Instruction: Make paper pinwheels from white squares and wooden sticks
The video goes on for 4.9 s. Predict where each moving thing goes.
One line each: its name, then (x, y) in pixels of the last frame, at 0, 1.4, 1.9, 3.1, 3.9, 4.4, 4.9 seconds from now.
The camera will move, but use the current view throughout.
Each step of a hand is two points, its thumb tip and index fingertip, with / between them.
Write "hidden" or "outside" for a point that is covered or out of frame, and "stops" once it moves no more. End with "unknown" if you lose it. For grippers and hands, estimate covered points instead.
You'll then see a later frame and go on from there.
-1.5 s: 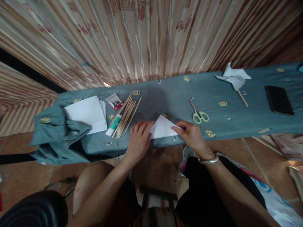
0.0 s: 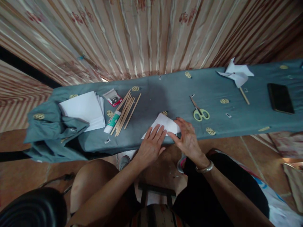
creased white paper square: (162, 124) (161, 128) (165, 113) (154, 108) (144, 97) (152, 100) (152, 102)
green-handled scissors: (198, 110) (198, 110) (198, 110) (194, 112) (172, 134) stops
left hand: (165, 147)/(166, 131) (152, 139)/(148, 125) (149, 114)/(153, 118) (146, 111)/(143, 103) (137, 103)/(134, 97) (144, 106)/(140, 100) (144, 107)/(141, 100)
right hand: (170, 132)/(173, 121) (175, 129)/(175, 128) (187, 121)/(186, 120) (195, 116)/(197, 114) (173, 147)/(163, 136) stops

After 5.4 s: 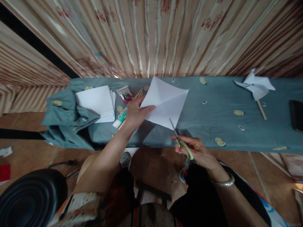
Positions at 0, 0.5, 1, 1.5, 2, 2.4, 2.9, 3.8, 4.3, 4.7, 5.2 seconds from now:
creased white paper square: (164, 103) (164, 103) (165, 103) (166, 103) (168, 106) (171, 109) (171, 109) (172, 111) stops
left hand: (155, 107)/(153, 100) (155, 107)/(153, 100) (156, 108)/(154, 100) (157, 109)/(155, 101) (159, 111)/(156, 104) (161, 113)/(159, 107) (160, 113)/(158, 107) (162, 115)/(160, 110) stops
right hand: (176, 149)/(170, 140) (175, 148)/(170, 140) (175, 148)/(171, 139) (175, 147)/(170, 139) (175, 147)/(171, 139) (176, 148)/(172, 143) (178, 148)/(173, 143) (175, 147)/(172, 144) stops

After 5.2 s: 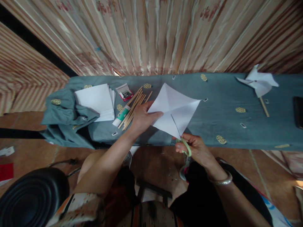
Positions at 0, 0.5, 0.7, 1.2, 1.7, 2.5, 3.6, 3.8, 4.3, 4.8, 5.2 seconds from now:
creased white paper square: (173, 110) (164, 105) (175, 126) (192, 112) (176, 108) (168, 97) (167, 98) (167, 97) (168, 99) (170, 102) (170, 102)
green-handled scissors: (181, 137) (215, 126) (214, 120) (211, 117) (197, 121) (175, 140) (173, 137) (173, 138) (173, 137) stops
left hand: (163, 113)/(160, 108) (155, 109)/(154, 102) (164, 124)/(167, 118) (172, 114)/(154, 95) (175, 118)/(170, 111) (168, 108)/(162, 100) (167, 108)/(161, 97) (167, 108)/(161, 100) (167, 109)/(162, 104) (168, 111)/(165, 110) (166, 112)/(165, 109)
right hand: (174, 145)/(173, 144) (201, 135)/(200, 126) (195, 129)/(202, 116) (199, 121)/(204, 116) (185, 125)/(187, 124) (169, 147)/(166, 142) (166, 146)/(166, 142) (166, 145)/(166, 143) stops

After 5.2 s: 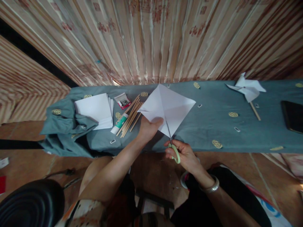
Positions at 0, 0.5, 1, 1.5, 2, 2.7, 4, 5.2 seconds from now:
creased white paper square: (166, 110) (169, 112) (170, 114) (171, 114) (170, 115) (168, 119) (156, 98) (164, 106)
green-handled scissors: (171, 143) (173, 141) (174, 141) (174, 141) (173, 141) (210, 125) (179, 142) (178, 143)
left hand: (162, 119)/(161, 116) (166, 121)/(164, 116) (167, 124)/(164, 118) (167, 124)/(165, 121) (166, 123)/(164, 119) (162, 124)/(162, 120) (160, 112)/(152, 99) (167, 118)/(160, 103)
right hand: (163, 150)/(165, 147) (165, 147)/(166, 147) (165, 147)/(166, 147) (167, 146)/(167, 147) (166, 146)/(165, 147) (200, 129)/(196, 125) (174, 149)/(170, 147) (172, 149)/(170, 149)

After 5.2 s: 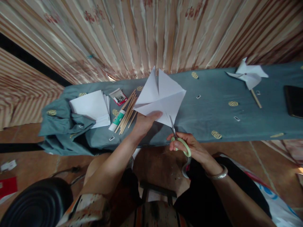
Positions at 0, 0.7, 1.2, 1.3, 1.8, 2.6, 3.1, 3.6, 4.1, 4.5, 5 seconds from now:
creased white paper square: (160, 99) (158, 99) (161, 101) (161, 101) (164, 103) (168, 107) (169, 108) (169, 109) (167, 106) (164, 103) (173, 116)
green-handled scissors: (176, 136) (175, 135) (175, 135) (175, 135) (176, 134) (178, 133) (177, 134) (177, 133) (176, 137) (209, 120) (200, 118)
left hand: (163, 112)/(156, 97) (162, 111)/(154, 97) (164, 113)/(158, 102) (164, 113)/(158, 102) (166, 116)/(163, 107) (169, 120)/(165, 111) (170, 121)/(165, 112) (169, 122)/(165, 114) (161, 113)/(159, 105) (156, 111)/(155, 104) (166, 120)/(165, 113)
right hand: (170, 143)/(169, 143) (168, 145)/(168, 142) (168, 145)/(168, 141) (168, 145)/(169, 141) (169, 143)/(169, 140) (169, 141)/(171, 142) (170, 140)/(171, 142) (169, 141)/(175, 144) (169, 144)/(168, 144) (195, 126)/(192, 123) (185, 127)/(188, 123)

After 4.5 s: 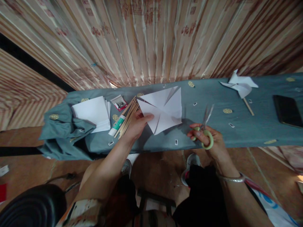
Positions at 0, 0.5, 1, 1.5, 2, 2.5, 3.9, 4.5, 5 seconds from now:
creased white paper square: (162, 110) (171, 122) (170, 115) (152, 104) (154, 105) (155, 107) (155, 106) (157, 107) (160, 110)
green-handled scissors: (205, 126) (196, 125) (190, 122) (177, 133) (166, 141) stops
left hand: (155, 117)/(154, 110) (164, 125)/(163, 119) (176, 130)/(174, 123) (157, 114)/(148, 104) (159, 115)/(150, 105) (161, 115)/(152, 107) (158, 115)/(150, 107) (159, 119)/(153, 112) (161, 122)/(157, 117)
right hand: (191, 132)/(189, 129) (182, 132)/(185, 129) (176, 127)/(181, 124) (169, 137)/(167, 134) (161, 147)/(158, 146) (161, 146)/(159, 146) (157, 146)/(159, 146) (158, 146)/(160, 145) (160, 145)/(160, 144)

